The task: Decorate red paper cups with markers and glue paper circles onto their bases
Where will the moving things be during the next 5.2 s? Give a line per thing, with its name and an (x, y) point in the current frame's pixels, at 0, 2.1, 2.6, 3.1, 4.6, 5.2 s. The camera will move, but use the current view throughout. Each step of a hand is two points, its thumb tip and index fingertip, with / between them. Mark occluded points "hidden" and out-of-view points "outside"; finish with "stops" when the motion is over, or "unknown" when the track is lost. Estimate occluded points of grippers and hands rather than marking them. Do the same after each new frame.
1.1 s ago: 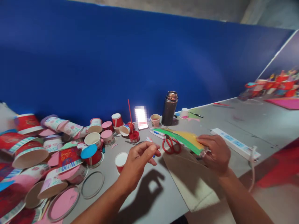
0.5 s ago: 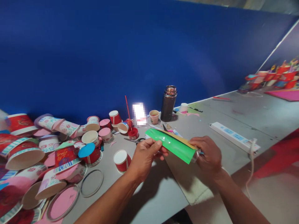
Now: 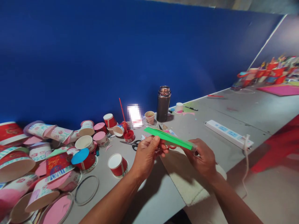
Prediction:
plastic pack of colored paper: (177, 140) (194, 126) (200, 124) (188, 134) stops
green paper sheet: (169, 138) (137, 158) (146, 172) (135, 177) (156, 171) (133, 177)
green paper sheet: hidden hidden hidden hidden (150, 137) (168, 130)
left hand: (161, 135)/(164, 146) (136, 150)/(129, 157) (132, 168)/(133, 174) (114, 177)/(119, 178) (133, 178)/(128, 165) (124, 187)/(121, 200)
right hand: (185, 146)/(186, 150) (202, 128)/(205, 136) (197, 127)/(209, 139) (166, 144)/(159, 138) (158, 154)/(163, 161) unknown

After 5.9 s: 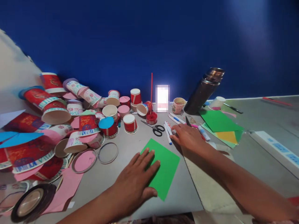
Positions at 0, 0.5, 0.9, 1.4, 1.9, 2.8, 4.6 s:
white marker with blue end: (168, 134) (168, 134) (168, 134) (165, 137) (179, 138) (177, 139) (175, 152)
gray ring: (108, 153) (108, 153) (108, 153) (108, 153) (108, 153) (110, 155) (152, 149)
left hand: (155, 190)/(159, 164) (159, 193)/(160, 167) (155, 188)/(159, 166) (159, 190)/(159, 167) (162, 191)/(157, 171) (113, 164)/(113, 167) (153, 162)/(152, 170)
right hand: (173, 136)/(173, 131) (170, 135)/(173, 131) (169, 136)/(163, 134) (165, 141)/(163, 141) (172, 137)/(171, 137) (173, 137)/(167, 134) (171, 155)/(183, 161)

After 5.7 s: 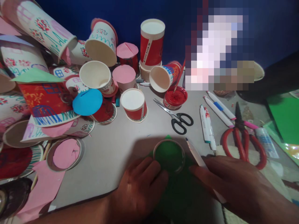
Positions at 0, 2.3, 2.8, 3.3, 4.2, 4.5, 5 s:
white marker with blue end: (204, 167) (211, 168) (226, 170) (190, 175) (196, 174) (193, 166) (181, 166)
gray ring: (169, 156) (166, 160) (168, 161) (167, 161) (166, 161) (167, 161) (166, 165)
left hand: (165, 176)/(163, 183) (173, 195)/(168, 200) (169, 185)/(167, 189) (168, 187)/(166, 188) (169, 189)/(166, 189) (168, 187)/(166, 189) (167, 193)/(163, 199)
right hand: (196, 170)/(215, 187) (206, 177)/(191, 168) (210, 163)/(207, 161) (184, 173)/(177, 170) (186, 171)/(188, 168) (182, 165)/(190, 165) (170, 163)/(181, 173)

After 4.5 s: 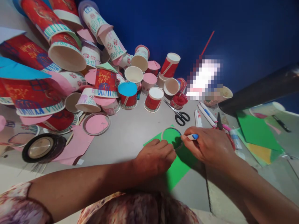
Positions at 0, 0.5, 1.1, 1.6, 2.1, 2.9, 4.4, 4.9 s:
green paper sheet: (173, 159) (173, 159) (173, 159) (173, 159) (173, 159) (169, 156) (159, 132) (159, 132)
white marker with blue end: (190, 138) (184, 136) (183, 128) (212, 135) (210, 134) (206, 124) (199, 129) (199, 129)
gray ring: (171, 138) (171, 139) (172, 139) (172, 138) (150, 124) (149, 125) hidden hidden
black-handled scissors: (179, 115) (179, 115) (179, 115) (179, 115) (179, 115) (179, 115) (187, 119) (197, 125)
left hand: (170, 157)/(168, 159) (169, 159)/(166, 164) (168, 157)/(165, 162) (169, 153)/(168, 154) (152, 135)/(151, 137) (153, 143)/(150, 140) (151, 120)/(142, 110) (150, 118)/(149, 108)
right hand: (183, 135)/(187, 139) (177, 131)/(182, 141) (177, 128)/(173, 128) (200, 131)/(195, 131) (194, 133)/(188, 129) (192, 134)/(189, 127) (191, 122)/(191, 126) (197, 133)/(186, 136)

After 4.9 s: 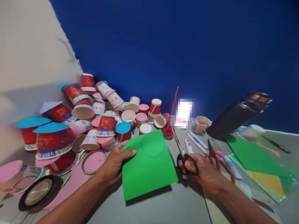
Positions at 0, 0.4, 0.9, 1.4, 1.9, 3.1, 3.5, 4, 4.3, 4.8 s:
green paper sheet: (149, 166) (151, 166) (152, 169) (150, 168) (146, 165) (140, 166) (140, 171) (138, 168) (136, 168) (134, 169)
black-handled scissors: (183, 156) (180, 165) (179, 165) (179, 165) (180, 167) (180, 171) (180, 172) (180, 174) (181, 175) (183, 177)
left hand: (141, 153)/(141, 143) (143, 155)/(142, 147) (143, 156)/(142, 150) (143, 155)/(141, 147) (142, 153)/(136, 144) (139, 152)/(133, 141) (139, 154)/(134, 143) (138, 152)/(135, 141) (136, 153)/(135, 141) (134, 157)/(135, 143)
right hand: (181, 164)/(178, 169) (186, 172)/(179, 180) (183, 172)/(181, 180) (183, 172)/(180, 181) (182, 174)/(181, 183) (182, 181)/(185, 188) (178, 185)/(184, 188) (178, 188)/(184, 191) (178, 190)/(187, 192) (181, 193)/(195, 193)

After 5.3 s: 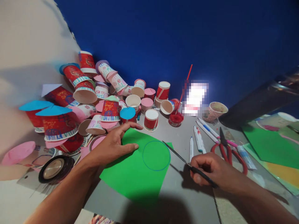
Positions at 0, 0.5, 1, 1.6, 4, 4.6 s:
green paper sheet: (138, 166) (138, 167) (138, 168) (142, 177) (149, 135) hidden
black-handled scissors: (189, 165) (189, 166) (188, 166) (190, 154) (188, 161) (188, 162)
left hand: (139, 145)/(141, 130) (139, 146)/(142, 130) (139, 146)/(142, 131) (144, 152)/(149, 135) (151, 137)/(159, 136) unknown
right hand: (187, 179)/(201, 179) (188, 180)/(200, 179) (187, 179)/(200, 180) (186, 171)/(181, 160) (194, 170)/(176, 178) (194, 171)/(179, 180)

